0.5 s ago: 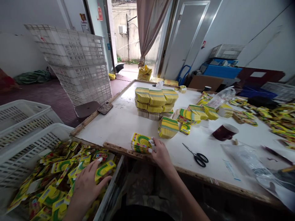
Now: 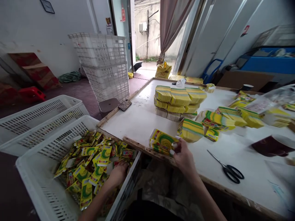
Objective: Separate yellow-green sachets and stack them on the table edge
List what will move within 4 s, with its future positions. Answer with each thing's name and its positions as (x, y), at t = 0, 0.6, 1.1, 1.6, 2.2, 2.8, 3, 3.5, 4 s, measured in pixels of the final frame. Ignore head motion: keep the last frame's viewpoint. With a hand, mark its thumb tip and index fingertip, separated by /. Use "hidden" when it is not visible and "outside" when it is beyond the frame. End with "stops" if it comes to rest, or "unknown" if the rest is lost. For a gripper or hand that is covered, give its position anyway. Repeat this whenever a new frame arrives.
yellow-green flat carton: (164, 139) (173, 149) (154, 157) (156, 158) (149, 164) (153, 164) (153, 163) (159, 177) (164, 183)
left hand: (125, 173)/(130, 167) (95, 156)/(92, 153) (148, 160)/(164, 154) unknown
right hand: (172, 148)/(175, 138) (180, 160)/(185, 148) (159, 171)/(165, 154) (164, 170)/(160, 161) (161, 175)/(153, 166) (160, 175)/(157, 169) (162, 174)/(159, 171) (169, 176)/(175, 157) (163, 176)/(158, 162)

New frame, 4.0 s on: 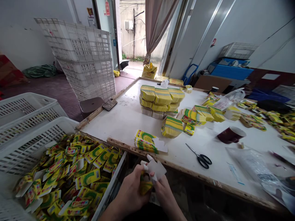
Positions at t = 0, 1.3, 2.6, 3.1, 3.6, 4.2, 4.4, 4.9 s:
yellow-green flat carton: (147, 180) (81, 147) hidden hidden hidden hidden hidden hidden
yellow-green flat carton: (147, 138) (146, 137) (122, 164) (143, 160) (145, 161) (145, 159) (145, 159) (143, 161)
left hand: (145, 190)/(147, 170) (99, 157)/(81, 149) (117, 159)/(128, 158) (139, 160)/(141, 153) (139, 160)/(141, 155) (141, 162)/(143, 154) (142, 162)/(144, 155) (140, 163)/(141, 157)
right hand: (147, 173)/(143, 159) (155, 145)/(153, 137) (130, 186)/(133, 162) (150, 171)/(150, 162) (150, 172)/(150, 164) (151, 169)/(149, 162) (152, 170)/(148, 162) (148, 172)/(145, 162)

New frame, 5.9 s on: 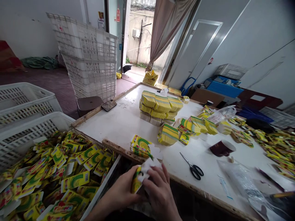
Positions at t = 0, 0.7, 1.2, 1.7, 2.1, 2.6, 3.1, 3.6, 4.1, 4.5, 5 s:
yellow-green flat carton: (141, 177) (140, 186) (136, 183) (94, 151) (88, 151) stops
yellow-green flat carton: (142, 144) (142, 144) (142, 144) (143, 143) (139, 148) (132, 168) (133, 177) (140, 186) (134, 180) (137, 178) (138, 175)
left hand: (144, 199)/(143, 166) (140, 190)/(142, 171) (137, 192)/(137, 174) (99, 160)/(106, 158) (119, 164)/(123, 158) (125, 165)/(130, 161) (133, 194)/(133, 163) (137, 195)/(140, 178) (132, 190)/(133, 171) (135, 189)/(135, 173) (134, 183)/(132, 168)
right hand: (145, 185)/(142, 177) (141, 189)/(141, 169) (141, 194)/(136, 186) (150, 155)/(150, 145) (144, 163)/(147, 149) (134, 178)/(135, 169) (138, 183)/(131, 181) (140, 176)/(139, 160) (136, 189)/(137, 163) (139, 191)/(137, 178) (141, 173)/(142, 158)

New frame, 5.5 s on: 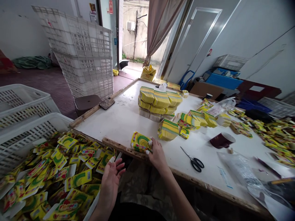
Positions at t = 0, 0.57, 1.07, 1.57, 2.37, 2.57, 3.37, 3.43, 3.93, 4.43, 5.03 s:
yellow-green flat carton: (142, 140) (118, 170) (134, 164) (133, 179) (141, 189) (136, 185) (123, 161) (99, 154) (70, 149) stops
yellow-green flat carton: hidden (143, 140) (143, 140) (143, 140) (143, 140) (143, 140) (143, 140) (143, 140) (133, 152) (131, 164) (138, 178)
left hand: (113, 162)/(115, 159) (114, 164)/(123, 163) (131, 165)/(132, 161) (128, 178)/(125, 152) (140, 192)/(146, 176) (140, 186)/(143, 173) (125, 168)/(120, 154) (106, 162)/(108, 154) (114, 166)/(120, 155) (128, 165)/(130, 163) (141, 193)/(144, 169)
right hand: (150, 151)/(149, 140) (121, 199)/(127, 171) (141, 171)/(137, 167) (144, 178)/(136, 176) (143, 180)/(144, 161) (137, 191)/(135, 170) (141, 168)/(147, 150) (146, 158)/(150, 145) (140, 165)/(143, 149) (135, 175)/(134, 169) (143, 181)/(147, 163)

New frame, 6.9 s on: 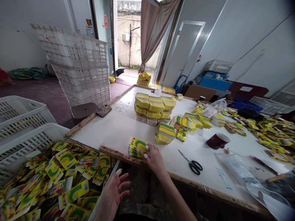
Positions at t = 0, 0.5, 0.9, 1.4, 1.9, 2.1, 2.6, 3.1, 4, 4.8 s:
yellow-green flat carton: (139, 145) (123, 168) (130, 169) (131, 185) (140, 190) (137, 183) (133, 187) (93, 162) (100, 162) (100, 162)
yellow-green flat carton: hidden (140, 144) (140, 144) (140, 144) (140, 144) (140, 144) (140, 144) (139, 144) (125, 173) (133, 182)
left hand: (118, 171)/(120, 169) (118, 168)/(125, 158) (127, 172)/(128, 167) (132, 206)/(131, 166) (142, 197)/(140, 181) (141, 192)/(136, 174) (135, 195)/(136, 181) (101, 167)/(107, 164) unknown
right hand: (148, 154)/(146, 143) (130, 180)/(137, 157) (129, 184)/(131, 171) (137, 192)/(131, 192) (141, 180)/(135, 166) (136, 191)/(132, 168) (139, 194)/(132, 190) (146, 156)/(146, 145) (126, 188)/(128, 172) (140, 178)/(145, 160)

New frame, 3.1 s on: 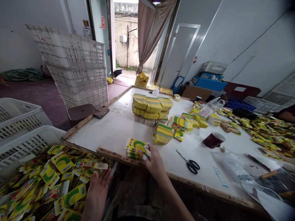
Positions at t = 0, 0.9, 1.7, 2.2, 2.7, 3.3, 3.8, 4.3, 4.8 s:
yellow-green flat carton: (91, 165) (98, 165) stops
yellow-green flat carton: (138, 146) (123, 176) (131, 184) (137, 187) (132, 187) (77, 172) (70, 163) stops
yellow-green flat carton: hidden (139, 146) (139, 146) (139, 146) (139, 146) (137, 147) (115, 173) (121, 177) (129, 177)
right hand: (145, 158)/(145, 147) (124, 191)/(127, 174) (139, 181)/(143, 161) (134, 193)/(131, 172) (136, 198)/(130, 190) (147, 155)/(145, 146) (123, 196)/(128, 171) (120, 198)/(124, 182) (132, 180)/(130, 175)

